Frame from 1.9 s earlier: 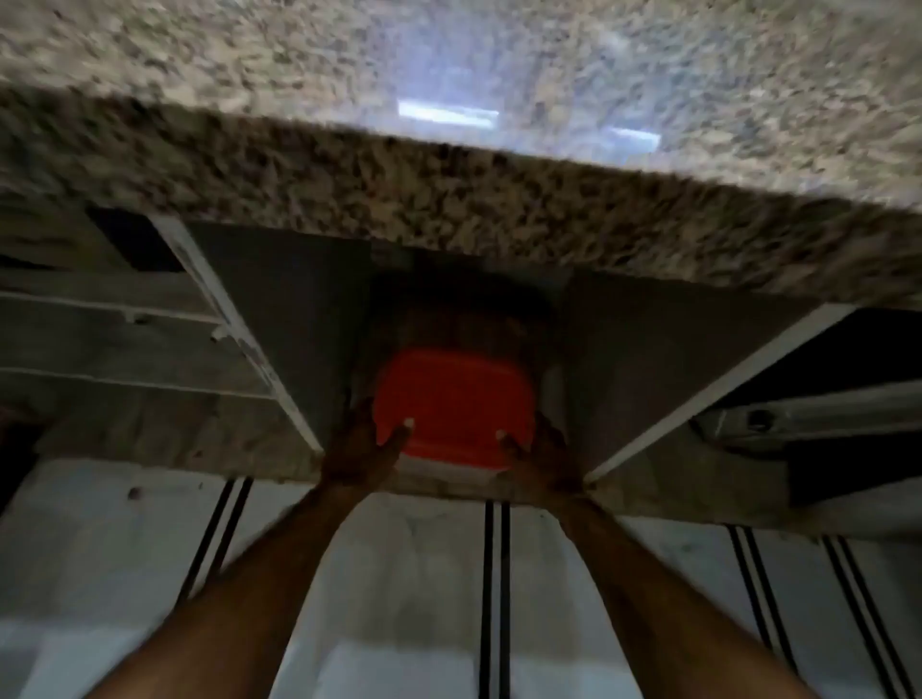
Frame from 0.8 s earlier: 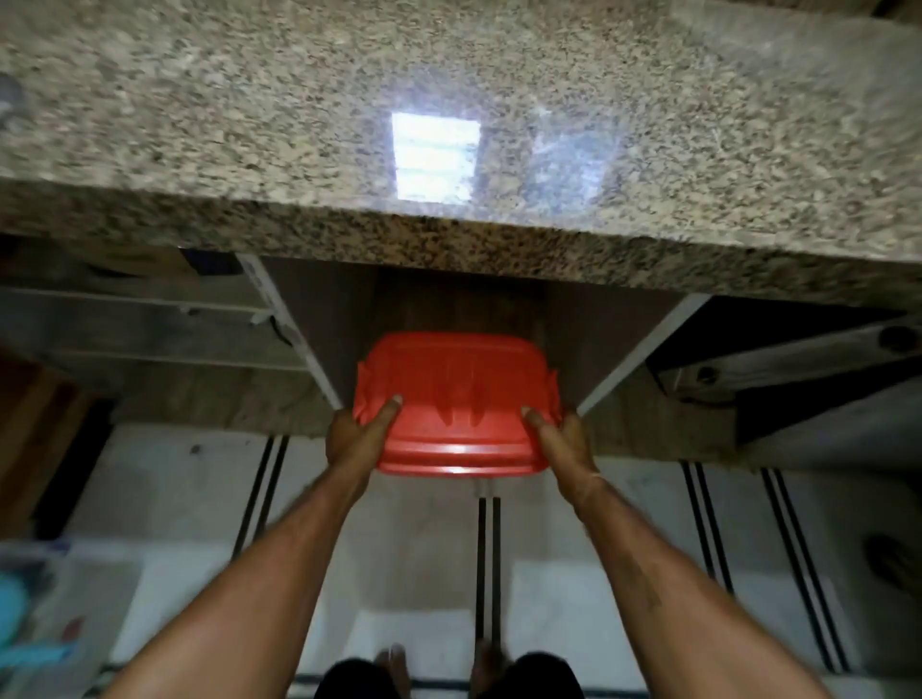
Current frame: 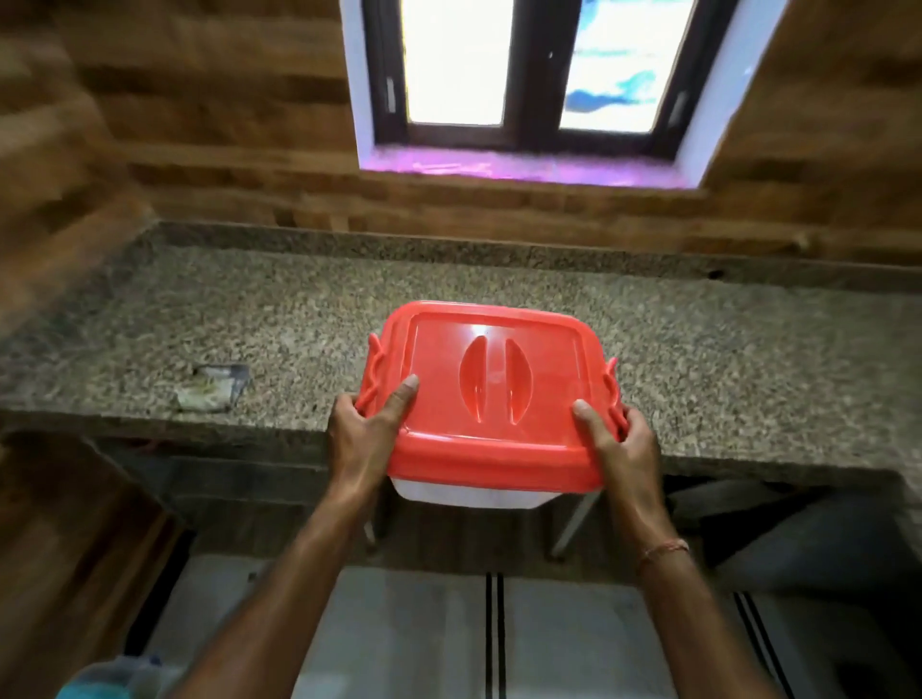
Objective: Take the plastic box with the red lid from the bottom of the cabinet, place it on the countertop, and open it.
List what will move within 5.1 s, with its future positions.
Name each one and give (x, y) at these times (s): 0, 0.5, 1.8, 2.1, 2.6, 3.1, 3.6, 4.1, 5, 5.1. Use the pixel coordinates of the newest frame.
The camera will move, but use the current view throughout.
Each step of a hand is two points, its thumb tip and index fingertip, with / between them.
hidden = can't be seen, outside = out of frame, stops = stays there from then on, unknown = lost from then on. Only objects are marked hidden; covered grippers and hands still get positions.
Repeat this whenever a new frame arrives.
translucent plastic box: (475, 493) (546, 311) (516, 286) (518, 296) (522, 283) (522, 283) (518, 269) (521, 274) (533, 277) (533, 277)
red plastic lid: (493, 392) (534, 277) (522, 269) (524, 273) (525, 264) (555, 226) (700, 267) (647, 338) (640, 333) (640, 333)
left hand: (415, 376)/(381, 390) (491, 244)/(462, 279) (481, 235)/(451, 233) (482, 240)/(458, 242) (488, 233)/(446, 227) (512, 188)/(470, 182) (614, 248)/(583, 266) (608, 254)/(588, 276) (586, 226)/(549, 220) (546, 218)/(510, 213)
right hand: (577, 403)/(593, 397) (598, 264)/(607, 278) (591, 235)/(583, 274) (609, 261)/(591, 277) (587, 228)/(589, 249) (613, 216)/(631, 217) (760, 268)/(770, 260) (692, 330)/(704, 321) (650, 226)/(654, 225) (606, 209)/(606, 210)

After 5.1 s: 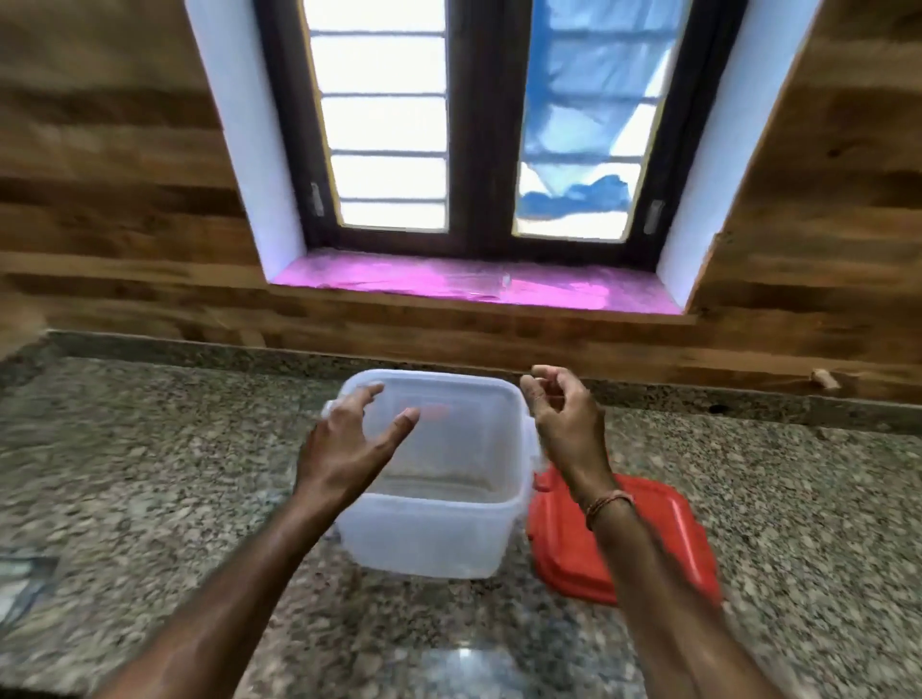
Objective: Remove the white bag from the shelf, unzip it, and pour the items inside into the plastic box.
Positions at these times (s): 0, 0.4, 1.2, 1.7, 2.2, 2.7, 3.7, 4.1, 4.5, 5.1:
white zippered bag: hidden outside outside outside outside outside (142, 497) (119, 468) (141, 468) (129, 501)
left hand: (419, 408)/(384, 385) (46, 359)/(24, 341) outside outside outside outside (25, 461)/(31, 469) outside (10, 532)/(9, 518) outside
right hand: (525, 380)/(530, 377) (174, 314)/(208, 316) outside outside outside outside (189, 424)/(198, 420) outside outside/(7, 501) (200, 388)/(212, 405)

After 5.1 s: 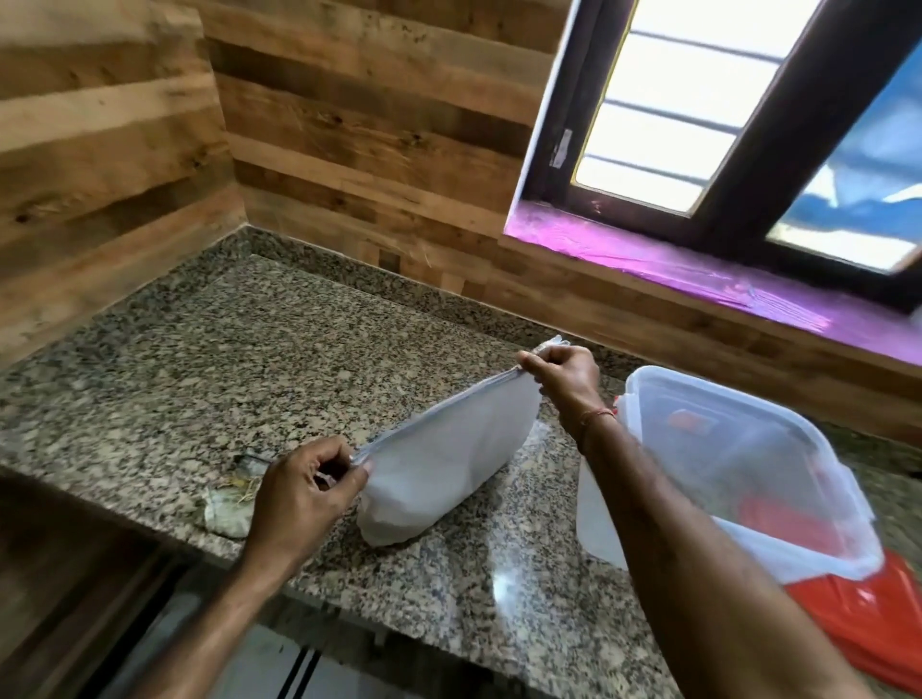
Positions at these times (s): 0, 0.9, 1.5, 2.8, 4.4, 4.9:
white zippered bag: (447, 454) (476, 443) (469, 443) (478, 458) (452, 458) (451, 451)
left hand: (368, 467)/(355, 477) (406, 450)/(383, 445) (368, 470)/(332, 454) (381, 451)/(403, 493) (384, 477)/(388, 502) unknown
right hand: (511, 353)/(525, 375) (559, 327)/(574, 338) (564, 325)/(563, 331) (535, 361)/(553, 370) (515, 378)/(543, 393) unknown

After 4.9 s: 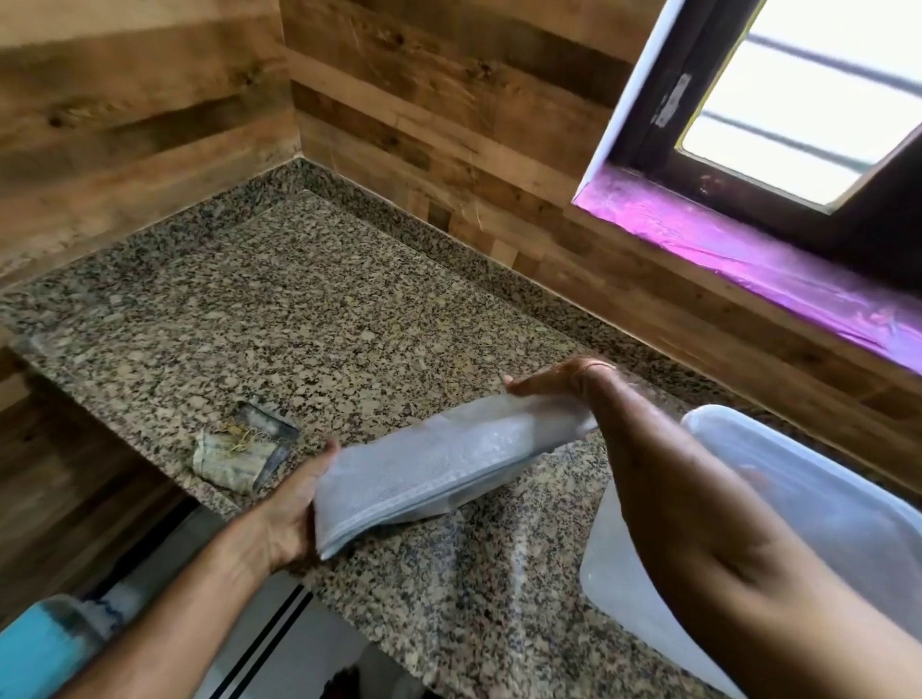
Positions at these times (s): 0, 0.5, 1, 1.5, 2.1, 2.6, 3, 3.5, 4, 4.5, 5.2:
white zippered bag: (444, 453) (443, 446) (688, 348) (852, 436) (831, 481) (814, 472) (829, 492) (838, 527) (836, 548) (848, 565) (860, 564)

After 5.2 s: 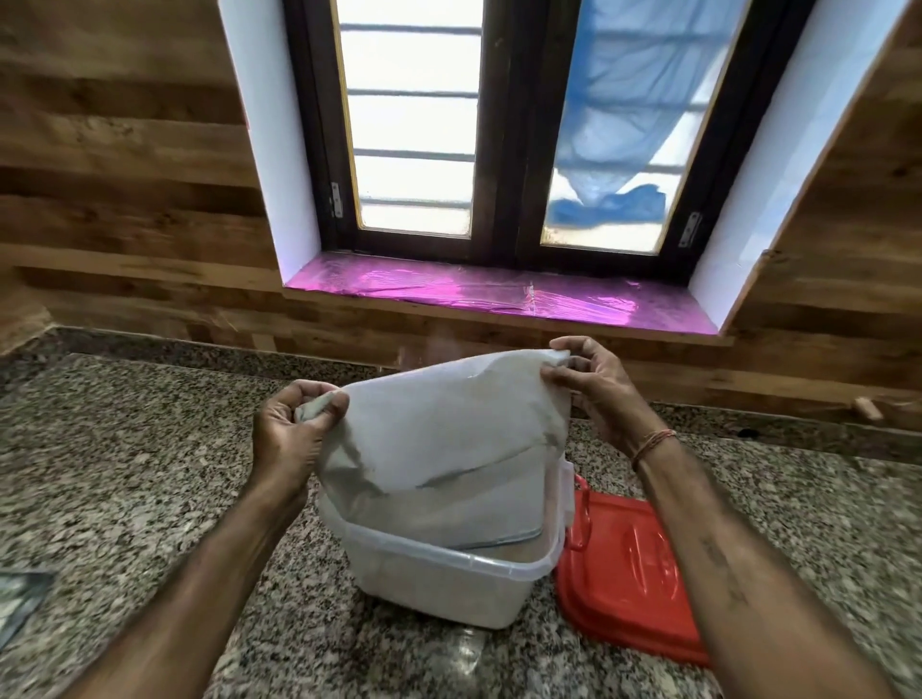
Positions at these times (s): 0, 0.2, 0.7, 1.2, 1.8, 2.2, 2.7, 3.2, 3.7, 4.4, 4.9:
white zippered bag: (447, 447) (445, 451) (448, 453) (454, 452) (449, 440) (451, 440) (457, 448) (457, 440) (441, 437) (464, 444) (467, 449)
left hand: (348, 397)/(339, 395) (351, 400)/(347, 391) (358, 402)/(351, 406) (419, 393)/(401, 376) (416, 375)/(406, 384) (415, 369)/(399, 385) (502, 365)/(487, 352) (481, 355)/(466, 365) (457, 344)/(452, 350) (538, 318)/(518, 325) (528, 321)/(509, 318)
right hand: (540, 375)/(550, 350) (544, 366)/(547, 355) (525, 372)/(533, 368) (527, 359)/(548, 361) (540, 405)/(532, 404) (567, 379)/(538, 363) (535, 337)/(532, 336) (544, 427)/(542, 425) (549, 392)/(555, 412) (546, 418)/(560, 434) (554, 430)/(564, 438)

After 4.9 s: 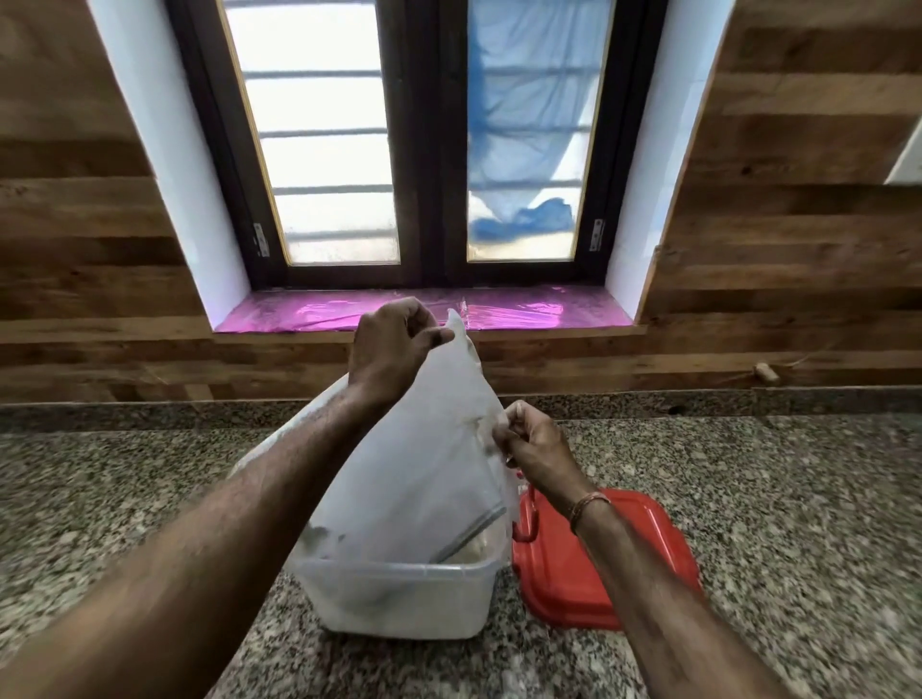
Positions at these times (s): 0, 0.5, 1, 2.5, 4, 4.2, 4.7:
white zippered bag: (411, 461) (398, 451) (395, 448) (406, 465) (397, 449) (390, 445) (400, 430)
left hand: (450, 332)/(432, 332) (429, 342)/(413, 349) (417, 339)/(403, 350) (341, 387)/(349, 371) (335, 409)/(336, 400) (314, 400)/(315, 391) (309, 381)/(307, 371)
right hand: (492, 430)/(501, 436) (451, 457)/(475, 452) (448, 490)/(468, 494) (408, 387)/(421, 391) (415, 358)/(435, 358) (463, 365)/(514, 334) (494, 412)/(487, 387)

